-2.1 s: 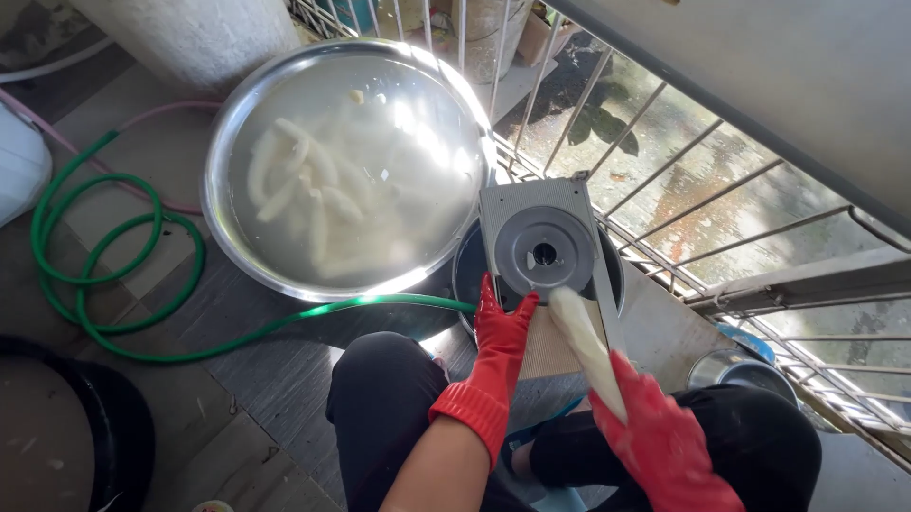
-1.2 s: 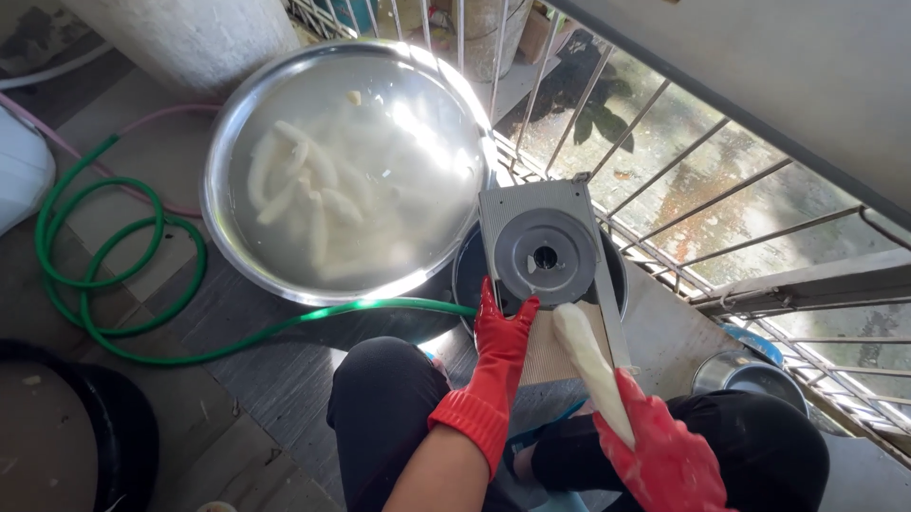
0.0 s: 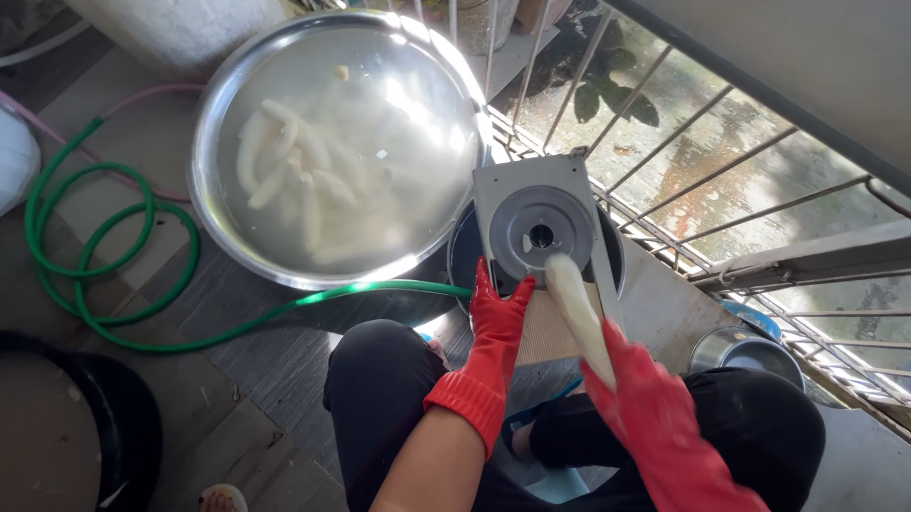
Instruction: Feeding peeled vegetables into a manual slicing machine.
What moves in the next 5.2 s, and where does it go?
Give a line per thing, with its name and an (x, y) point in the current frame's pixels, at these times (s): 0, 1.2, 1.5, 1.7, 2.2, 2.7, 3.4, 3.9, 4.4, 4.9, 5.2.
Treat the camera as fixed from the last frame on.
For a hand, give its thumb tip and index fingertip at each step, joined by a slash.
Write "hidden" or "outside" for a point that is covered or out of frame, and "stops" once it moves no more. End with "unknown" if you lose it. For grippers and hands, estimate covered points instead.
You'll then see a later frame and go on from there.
long peeled white vegetable: (581, 317) (576, 295) (572, 285) (571, 303) (572, 271) (579, 270) (582, 325) (575, 284) (574, 280) (573, 271) (599, 363)
right hand: (585, 369)/(607, 317) (577, 346)/(600, 292) (568, 336)/(593, 283) (566, 362)/(590, 297) (565, 320)/(591, 275) (580, 323)/(601, 272) (586, 380)/(603, 313) (580, 337)/(599, 291) (583, 339)/(600, 286) (582, 331)/(600, 274) (609, 409)/(621, 346)

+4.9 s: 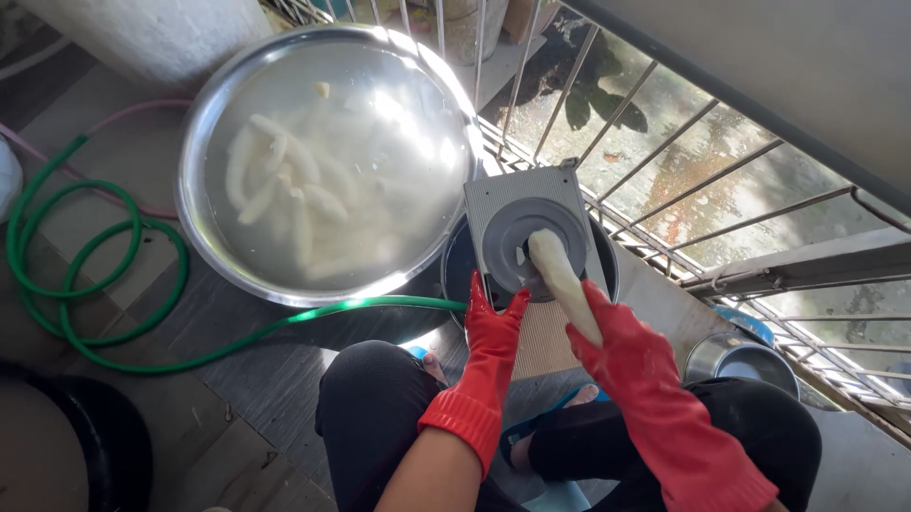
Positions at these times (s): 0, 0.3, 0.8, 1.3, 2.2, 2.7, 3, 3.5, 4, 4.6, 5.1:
long peeled white vegetable: (565, 284) (592, 377) (596, 371) (588, 365) (561, 305) (565, 323) (562, 311) (565, 311) (571, 325) (571, 286) (565, 302)
right hand: (575, 345)/(592, 287) (604, 423)/(614, 360) (604, 421)/(618, 355) (593, 407)/(607, 348) (578, 376)/(595, 319) (571, 383)/(591, 338) (562, 362)/(586, 316) (577, 348)/(589, 325) (577, 379)/(596, 319) (578, 356)/(587, 311) (572, 360)/(593, 302)

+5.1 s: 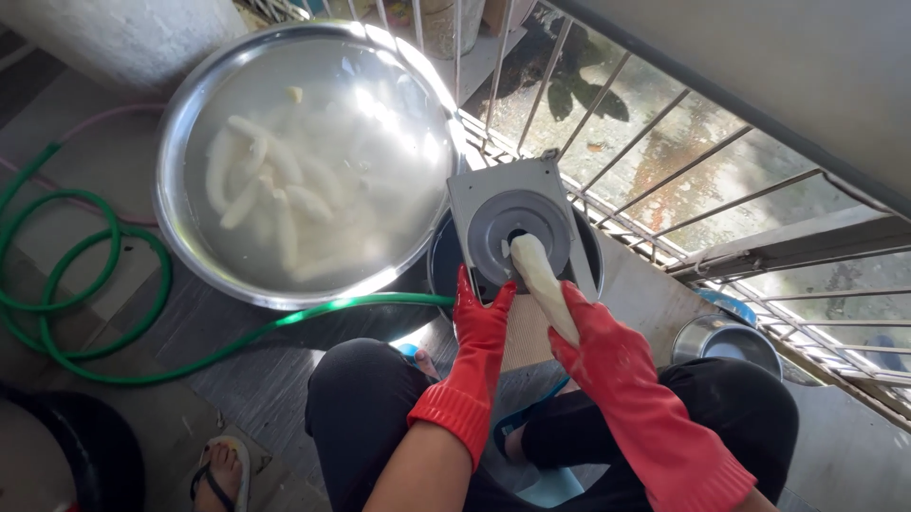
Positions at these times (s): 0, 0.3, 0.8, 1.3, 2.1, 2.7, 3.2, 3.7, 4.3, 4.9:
long peeled white vegetable: (545, 287) (569, 356) (568, 347) (569, 345) (562, 318) (574, 353) (569, 356) (568, 348) (555, 311) (558, 337)
right hand: (555, 343)/(573, 286) (574, 397)/(586, 337) (576, 393)/(588, 331) (569, 371)/(581, 320) (573, 373)/(585, 311) (583, 394)/(592, 332) (576, 397)/(586, 337) (580, 395)/(589, 329) (557, 364)/(576, 315) (570, 387)/(582, 330)

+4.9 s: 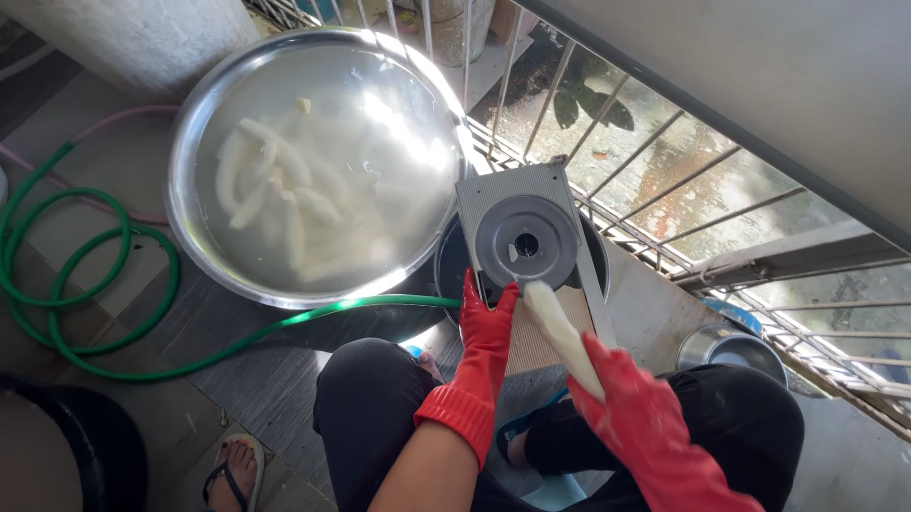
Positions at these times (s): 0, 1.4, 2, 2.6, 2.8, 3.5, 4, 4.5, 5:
long peeled white vegetable: (564, 337) (597, 349) (587, 293) (580, 305) (586, 339) (585, 334) (589, 348) (576, 305) (572, 292)
right hand: (574, 387)/(588, 330) (599, 382)/(610, 326) (589, 332)/(600, 292) (585, 347)/(596, 299) (590, 373)/(604, 322) (589, 373)/(603, 321) (589, 380)/(603, 329) (579, 346)/(597, 301) (575, 339)/(592, 294)

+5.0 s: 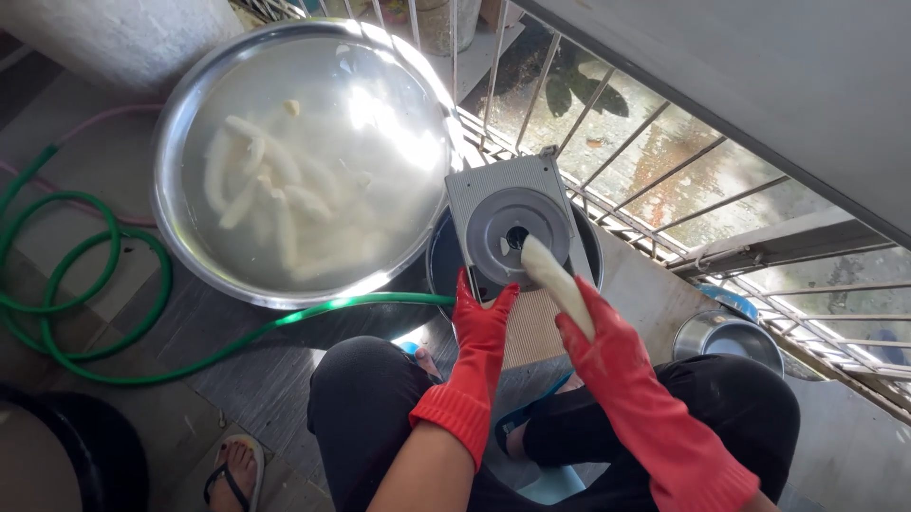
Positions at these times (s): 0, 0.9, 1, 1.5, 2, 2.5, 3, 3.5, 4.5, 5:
long peeled white vegetable: (559, 284) (562, 312) (572, 345) (565, 312) (559, 284) (565, 324) (558, 283) (551, 274) (563, 320) (577, 342)
right hand: (563, 331)/(579, 286) (565, 354)/(582, 305) (572, 376)/(588, 326) (567, 352)/(584, 306) (562, 330)/(580, 286) (568, 361)/(586, 312) (562, 322)/(583, 277) (558, 326)/(575, 273) (569, 356)/(584, 306) (581, 375)/(594, 322)

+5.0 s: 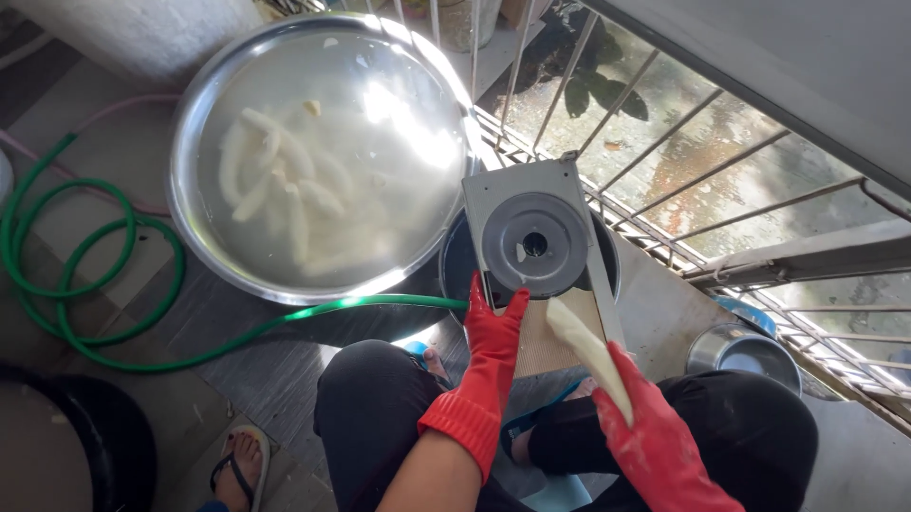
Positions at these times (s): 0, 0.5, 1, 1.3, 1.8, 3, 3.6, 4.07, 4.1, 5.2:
long peeled white vegetable: (592, 356) (585, 336) (573, 311) (585, 356) (565, 290) (576, 324) (571, 304) (576, 321) (580, 335) (563, 316)
right hand: (596, 391)/(611, 336) (588, 372)/(604, 321) (578, 351)/(600, 302) (586, 386)/(605, 336) (570, 330)/(593, 290) (576, 363)/(599, 315) (573, 346)/(599, 299) (576, 359)/(601, 311) (580, 373)/(604, 325) (566, 347)/(589, 306)

